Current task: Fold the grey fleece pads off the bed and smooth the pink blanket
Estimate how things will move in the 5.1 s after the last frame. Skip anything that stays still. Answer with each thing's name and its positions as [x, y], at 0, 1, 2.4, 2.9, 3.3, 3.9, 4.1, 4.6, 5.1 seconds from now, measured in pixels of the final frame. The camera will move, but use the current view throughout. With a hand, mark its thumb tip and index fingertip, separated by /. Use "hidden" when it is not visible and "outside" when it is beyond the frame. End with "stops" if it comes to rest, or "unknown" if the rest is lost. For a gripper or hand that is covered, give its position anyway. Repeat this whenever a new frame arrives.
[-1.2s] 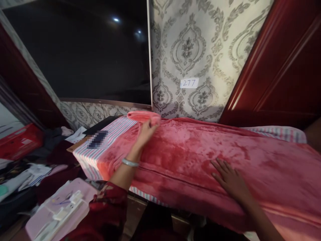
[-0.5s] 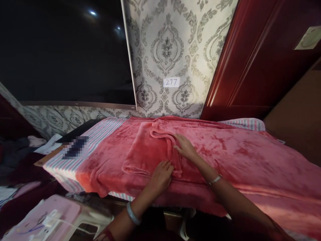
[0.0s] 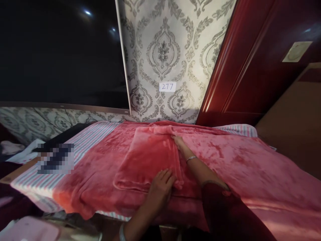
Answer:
left hand: [167, 185]/[176, 179] [173, 187]/[179, 183] [151, 172]/[151, 159] [154, 137]/[151, 132] [153, 138]/[149, 133] [148, 139]/[147, 135] [148, 148]/[145, 142] [133, 158]/[133, 151] [129, 184]/[132, 169]

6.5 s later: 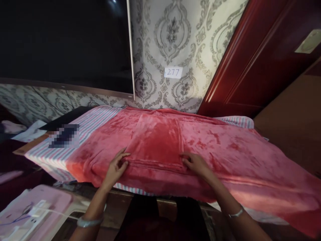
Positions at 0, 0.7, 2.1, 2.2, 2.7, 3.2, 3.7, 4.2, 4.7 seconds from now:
pink fleece blanket: [197, 144] [182, 132] [183, 136] [185, 137] [193, 143] [195, 144] [193, 147] [195, 145] [194, 145]
left hand: [127, 159]/[130, 154] [124, 165]/[129, 156] [141, 162]/[145, 150] [142, 165]/[147, 153] [147, 129]/[147, 124] [150, 119]/[148, 117] [150, 121]/[148, 117] [153, 119]/[151, 115] [165, 136]/[164, 128]
right hand: [183, 157]/[178, 153] [146, 117]/[144, 117] [140, 124]/[140, 118] [139, 126]/[141, 120] [160, 121]/[162, 118] [172, 117]/[173, 115] [173, 121]/[173, 120] [173, 130]/[178, 122] [175, 142]/[177, 132]

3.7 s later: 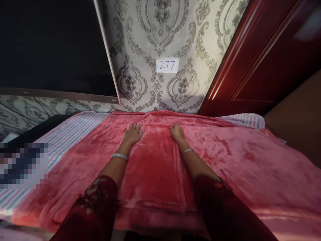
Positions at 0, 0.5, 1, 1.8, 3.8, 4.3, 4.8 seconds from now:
pink fleece blanket: [198, 161] [201, 159] [199, 159] [204, 166] [200, 159] stops
left hand: [143, 130]/[141, 125] [145, 128]/[144, 123] [162, 151]/[160, 139] [180, 208]/[182, 194] [175, 203]/[184, 196] [172, 203]/[184, 197] [141, 123]/[142, 119]
right hand: [171, 127]/[171, 125] [171, 141]/[177, 129] [176, 159]/[177, 144] [179, 167]/[177, 160] [175, 125]/[172, 124] [172, 124]/[172, 121] [173, 125]/[170, 121]

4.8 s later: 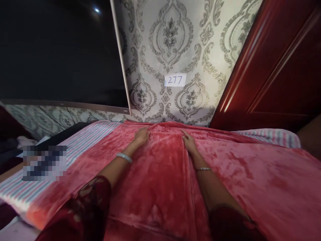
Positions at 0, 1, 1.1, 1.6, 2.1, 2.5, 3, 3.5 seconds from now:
pink fleece blanket: [211, 174] [211, 175] [212, 176] [210, 172] [210, 172] [211, 174] [214, 185] [213, 184]
left hand: [148, 132]/[150, 128] [143, 133]/[141, 131] [143, 133]/[141, 132] [156, 140]/[155, 133] [156, 139]/[154, 131] [154, 177]/[155, 158] [156, 188]/[158, 167] [154, 204]/[161, 184]
right hand: [182, 136]/[179, 131] [179, 138]/[178, 131] [180, 138]/[178, 132] [165, 142]/[170, 136] [168, 141]/[172, 135] [168, 173]/[172, 155] [168, 193]/[173, 170] [174, 216]/[177, 189]

